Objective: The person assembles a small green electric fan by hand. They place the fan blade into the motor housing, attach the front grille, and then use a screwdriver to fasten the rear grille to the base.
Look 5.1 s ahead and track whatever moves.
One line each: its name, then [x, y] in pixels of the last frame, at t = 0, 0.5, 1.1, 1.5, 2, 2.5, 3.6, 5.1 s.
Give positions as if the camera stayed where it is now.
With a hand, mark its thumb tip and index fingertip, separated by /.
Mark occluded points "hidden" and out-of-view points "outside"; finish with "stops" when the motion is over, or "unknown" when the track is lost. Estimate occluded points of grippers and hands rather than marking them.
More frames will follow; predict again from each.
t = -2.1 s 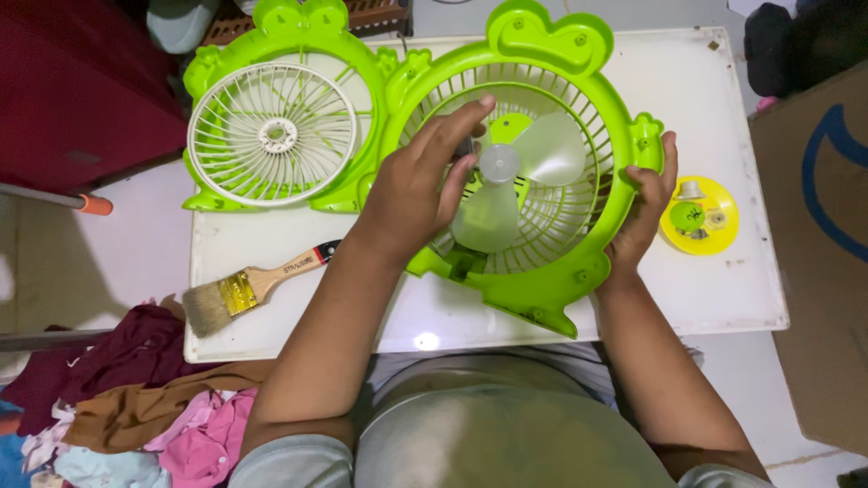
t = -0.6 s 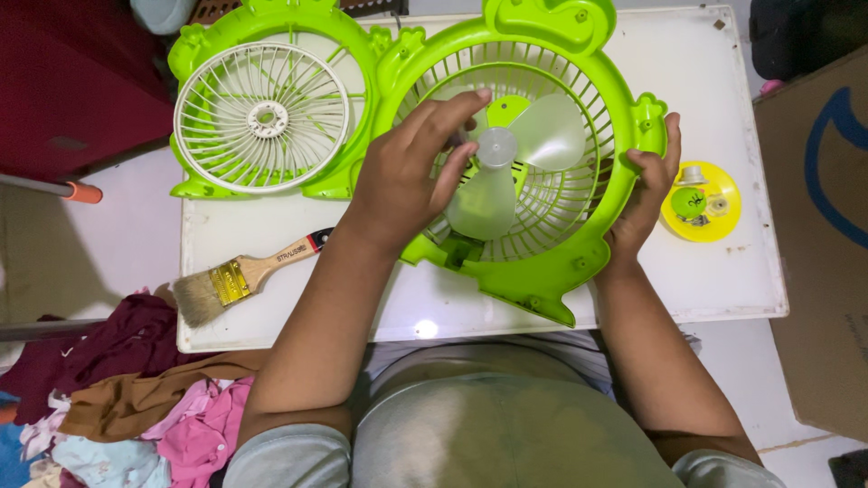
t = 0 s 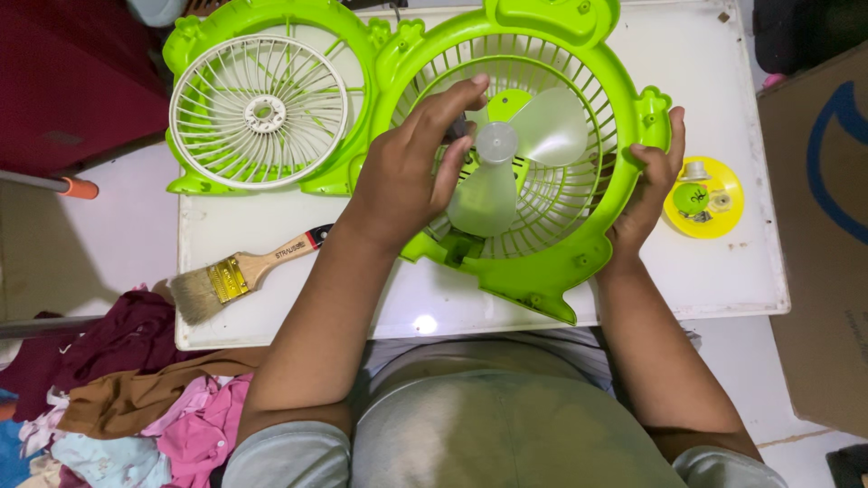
dark-handled screwdriver: [458, 129] [448, 126] [508, 167] [504, 164] [496, 162] [489, 159] hidden hidden
left hand: [469, 141]/[477, 81] [466, 139]/[452, 83] [521, 179]/[512, 146] [516, 177]/[514, 141] [524, 184]/[529, 153] [517, 178]/[543, 139] [496, 187]/[532, 143] [520, 185]/[543, 144]
right hand: [589, 176]/[636, 146] [594, 174]/[638, 145] [599, 172]/[640, 143] [601, 157]/[637, 141] [599, 161]/[636, 144] [592, 161]/[636, 144] [601, 164]/[635, 144] [606, 162]/[638, 144]

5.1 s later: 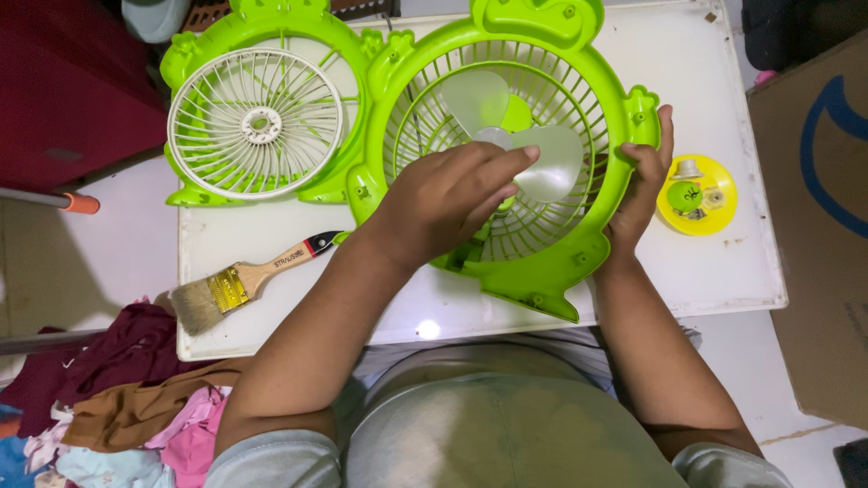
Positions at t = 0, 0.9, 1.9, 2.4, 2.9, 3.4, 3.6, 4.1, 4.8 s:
left hand: [510, 190]/[529, 150] [512, 192]/[527, 145] [495, 184]/[538, 146] [504, 174]/[533, 136] [489, 190]/[522, 143] [512, 190]/[519, 154] [494, 192]/[516, 147] [508, 187]/[525, 143] [504, 184]/[520, 138]

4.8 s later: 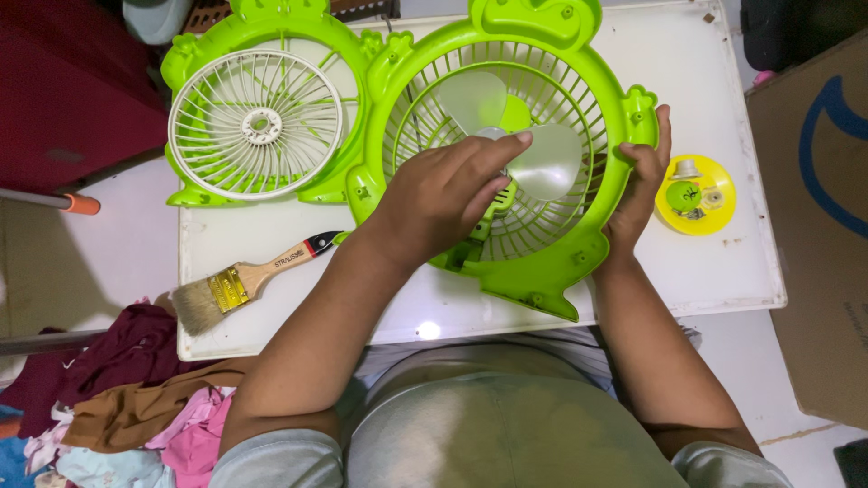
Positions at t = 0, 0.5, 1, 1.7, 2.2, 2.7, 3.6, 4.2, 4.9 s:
dark-handled screwdriver: [503, 172] [499, 173] [486, 161] [502, 177] [495, 185] [495, 177] [497, 170] [495, 179] [497, 183]
right hand: [586, 171]/[625, 149] [585, 168]/[623, 149] [589, 166]/[623, 150] [584, 169]/[623, 150] [610, 172]/[621, 153] [591, 179]/[618, 157] [591, 164]/[625, 149] [581, 172]/[624, 148] [582, 174]/[624, 149]

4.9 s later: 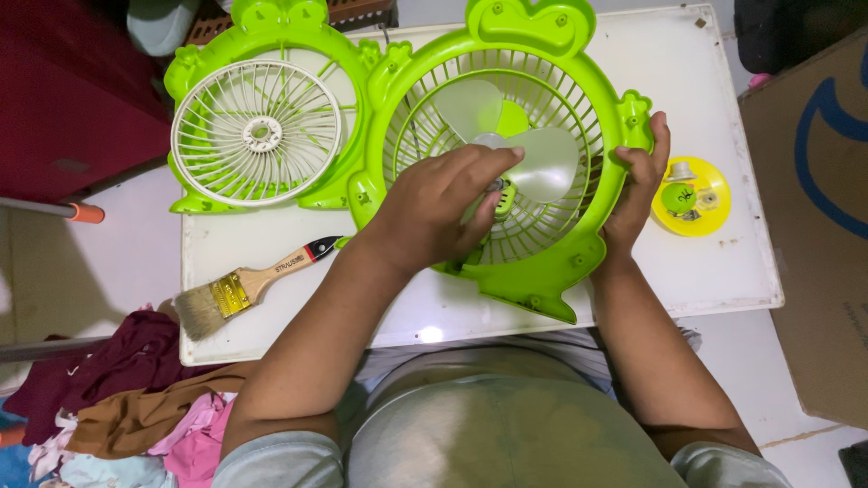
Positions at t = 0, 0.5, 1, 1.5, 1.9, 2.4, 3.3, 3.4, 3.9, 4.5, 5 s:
green fan housing with clear blades: [492, 156] [493, 157] [492, 156] [500, 156] [507, 143] [499, 155] [491, 159] [485, 161] [457, 156] stops
dark-handled screwdriver: [494, 186] [485, 189] [485, 197] [483, 178] [425, 153] [451, 196] [493, 167] [500, 160] [455, 144] [457, 157] [467, 158]
left hand: [490, 196]/[513, 152] [505, 194]/[504, 145] [496, 204]/[514, 141] [504, 190]/[506, 139] [454, 152]/[422, 100] [483, 199]/[445, 138] [522, 179]/[521, 107] [521, 179]/[530, 114] [473, 160]/[480, 105] [478, 172]/[477, 120] [472, 175]/[500, 120]
right hand: [579, 176]/[620, 151] [576, 178]/[620, 149] [577, 187]/[619, 150] [577, 185]/[620, 162] [610, 227]/[622, 211] [648, 250]/[685, 225] [638, 198]/[656, 177] [618, 217]/[628, 191] [580, 242]/[585, 195] stops

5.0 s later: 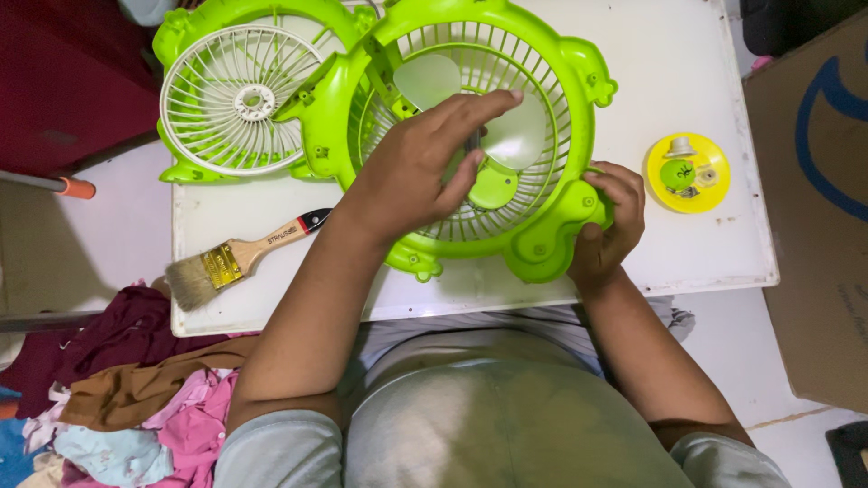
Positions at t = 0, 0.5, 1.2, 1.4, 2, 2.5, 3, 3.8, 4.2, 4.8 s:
left hand: [478, 157]/[510, 97] [479, 158]/[500, 105] [473, 148]/[510, 89] [491, 151]/[504, 116] [492, 151]/[497, 115] [491, 153]/[512, 104] [489, 149]/[520, 94] [469, 147]/[506, 91] [485, 146]/[505, 93] [483, 150]/[511, 102]

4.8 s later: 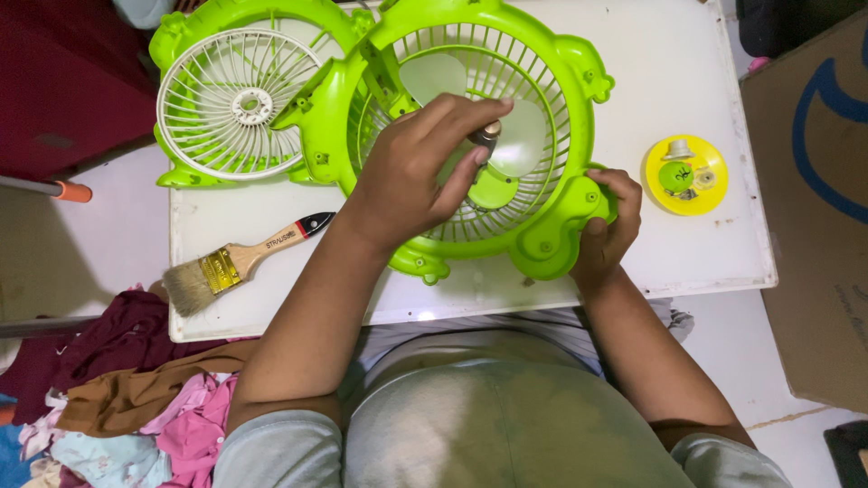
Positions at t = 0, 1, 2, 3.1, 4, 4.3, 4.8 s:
dark-handled screwdriver: [484, 138] [466, 138] [470, 142] [472, 150] [477, 141] [511, 160] [513, 164]
left hand: [481, 151]/[510, 104] [481, 144]/[496, 93] [465, 148]/[495, 105] [463, 161]/[501, 118] [478, 141]/[496, 108] [518, 138]/[552, 97] [528, 142]/[559, 114]

